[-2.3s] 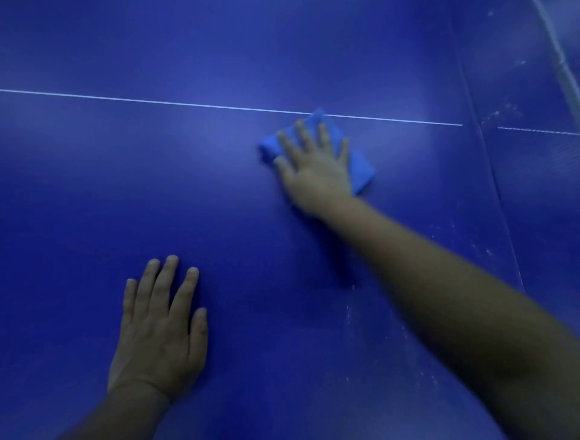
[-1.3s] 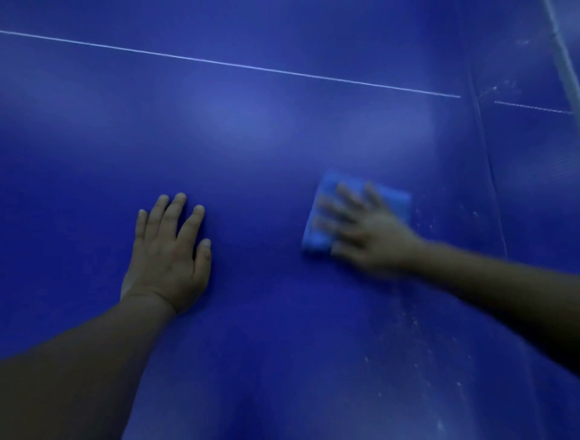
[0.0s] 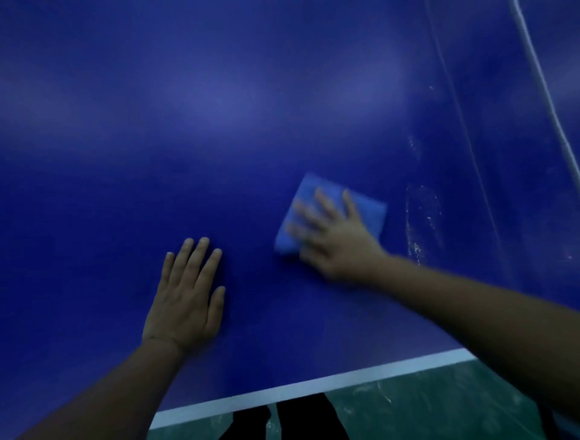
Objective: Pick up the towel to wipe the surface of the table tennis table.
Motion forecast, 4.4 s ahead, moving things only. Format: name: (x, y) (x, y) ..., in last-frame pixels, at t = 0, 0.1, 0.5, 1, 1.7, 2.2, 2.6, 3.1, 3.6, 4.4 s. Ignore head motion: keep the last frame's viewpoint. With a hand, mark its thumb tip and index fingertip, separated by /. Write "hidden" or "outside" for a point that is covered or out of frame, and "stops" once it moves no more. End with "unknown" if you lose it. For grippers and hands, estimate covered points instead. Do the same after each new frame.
folded blue towel: (331, 225) (340, 294) (344, 266) (332, 312) (359, 315) (374, 327) (288, 287) (180, 276) (166, 308) (187, 256)
left hand: (221, 285)/(213, 252) (221, 286)/(215, 253) (220, 285)/(216, 251) (219, 288)/(215, 249) (125, 382)/(120, 339) (131, 387)/(121, 341) (126, 385)/(120, 343) (120, 382)/(101, 344) (91, 391)/(84, 358) (64, 399)/(49, 369)
right hand: (302, 247)/(290, 219) (322, 328)/(296, 307) (310, 272)/(308, 241) (295, 317)/(297, 282) (323, 309)/(325, 274) (339, 304)/(356, 275) (249, 289)/(253, 252) (157, 305)/(137, 279) (144, 346)/(120, 321) (149, 274)/(144, 240)

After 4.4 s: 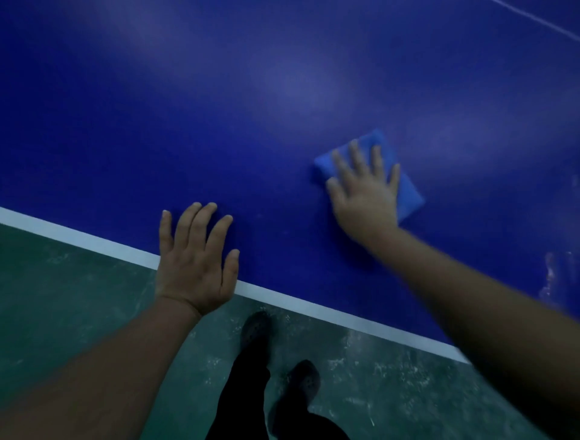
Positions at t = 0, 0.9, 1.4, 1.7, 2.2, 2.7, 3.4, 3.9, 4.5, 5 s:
folded blue towel: (370, 181) (459, 305) (482, 296) (371, 215) (328, 243) (468, 315) (437, 295) (456, 296) (451, 312) (502, 264)
left hand: (232, 247)/(220, 219) (312, 283)/(309, 249) (312, 281)/(310, 247) (260, 281)/(255, 251) (197, 281)/(192, 250) (258, 279)/(254, 246) (336, 313)/(342, 288) (342, 312)/(342, 287) (343, 314)/(342, 288) (308, 293)/(304, 266)
right hand: (331, 182)/(334, 153) (429, 276)/(451, 255) (459, 263)/(482, 249) (333, 216)/(336, 186) (297, 264)/(283, 234) (437, 286)/(455, 264) (401, 274)/(415, 247) (431, 265)/(450, 246) (424, 303)/(417, 281) (488, 244)/(486, 225)

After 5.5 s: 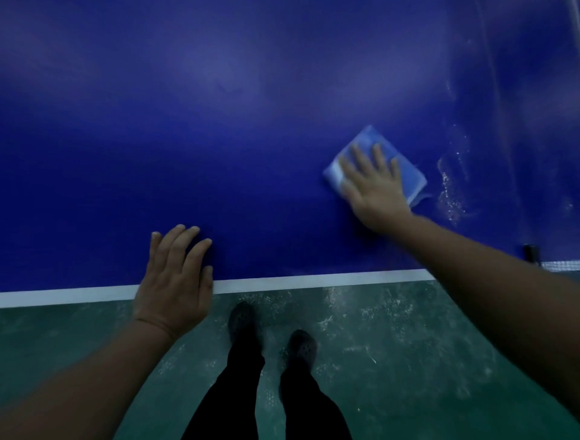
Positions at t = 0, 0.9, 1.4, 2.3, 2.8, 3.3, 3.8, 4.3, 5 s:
folded blue towel: (375, 176) (383, 238) (440, 249) (463, 257) (334, 142) (432, 191) (481, 252) (436, 203) (440, 26)
left hand: (207, 265)/(199, 241) (205, 272)/(198, 247) (307, 256)/(298, 228) (312, 257)/(303, 227) (307, 250)/(299, 214) (310, 257)/(308, 229) (314, 257)/(308, 228) (332, 211)/(321, 194) (366, 49)/(352, 35)
right hand: (344, 179)/(340, 155) (347, 238)/(350, 210) (416, 231)/(428, 208) (439, 238)/(452, 215) (303, 146)/(301, 122) (407, 176)/(418, 155) (461, 226)/(478, 212) (405, 204)/(401, 180) (415, 21)/(413, 4)

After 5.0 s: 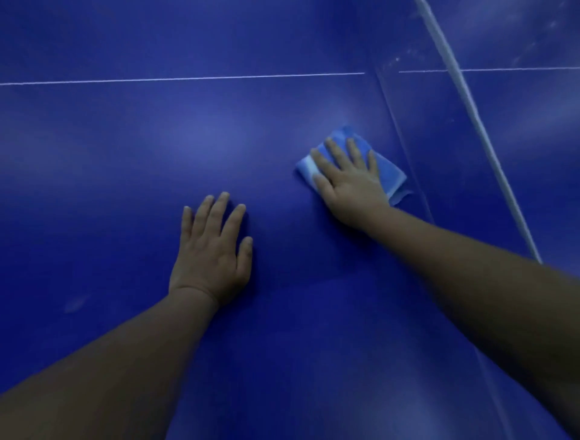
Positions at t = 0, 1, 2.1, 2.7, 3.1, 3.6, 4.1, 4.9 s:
folded blue towel: (352, 174) (203, 297) (202, 377) (276, 300) (297, 314) (317, 185) (320, 174) (363, 124)
left hand: (248, 239)/(238, 210) outside outside (32, 411)/(15, 372) (176, 309)/(169, 277) (214, 236)/(199, 206) (223, 234)/(217, 207) (227, 230)/(216, 210)
right hand: (319, 174)/(316, 150) (164, 336)/(153, 304) (198, 428)/(165, 421) (248, 335)/(231, 295) (269, 347)/(247, 314) (285, 193)/(276, 168) (284, 174)/(287, 147) (335, 102)/(352, 88)

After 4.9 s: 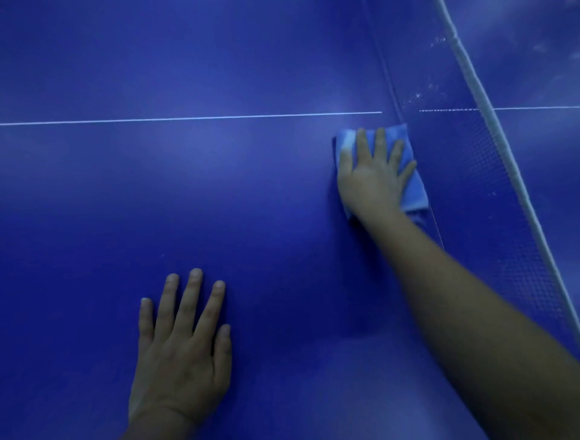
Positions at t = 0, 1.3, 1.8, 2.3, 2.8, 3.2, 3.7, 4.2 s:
folded blue towel: (381, 174) (345, 177) (448, 375) (435, 377) (422, 317) (387, 360) outside outside
left hand: (226, 321)/(213, 284) (225, 324)/(213, 283) (230, 328)/(215, 281) (225, 328)/(214, 281) (244, 351)/(244, 304) (243, 346)/(246, 304) (240, 350)/(246, 304) outside/(174, 413)
right hand: (351, 151)/(368, 131) (311, 161)/(322, 139) (418, 341)/(439, 314) (398, 351)/(409, 315) (395, 289)/(413, 264) (350, 335)/(368, 300) (398, 403)/(423, 370) (316, 433)/(335, 384)

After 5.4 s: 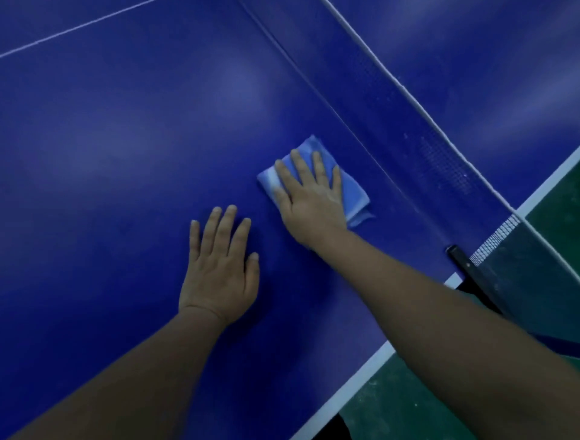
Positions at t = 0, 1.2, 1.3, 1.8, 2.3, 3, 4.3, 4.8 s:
folded blue towel: (314, 189) (429, 274) (437, 290) (432, 269) (439, 271) (359, 367) outside outside
left hand: (252, 255)/(242, 223) (262, 259)/(254, 231) (269, 267)/(261, 237) (311, 303)/(305, 269) (313, 301)/(304, 271) (312, 301)/(303, 270) (498, 410)/(492, 383) outside
right hand: (280, 188)/(283, 162) (404, 253)/(414, 236) (419, 272)/(423, 256) (423, 259)/(430, 240) (434, 249)/(436, 234) (350, 383)/(334, 362) outside outside

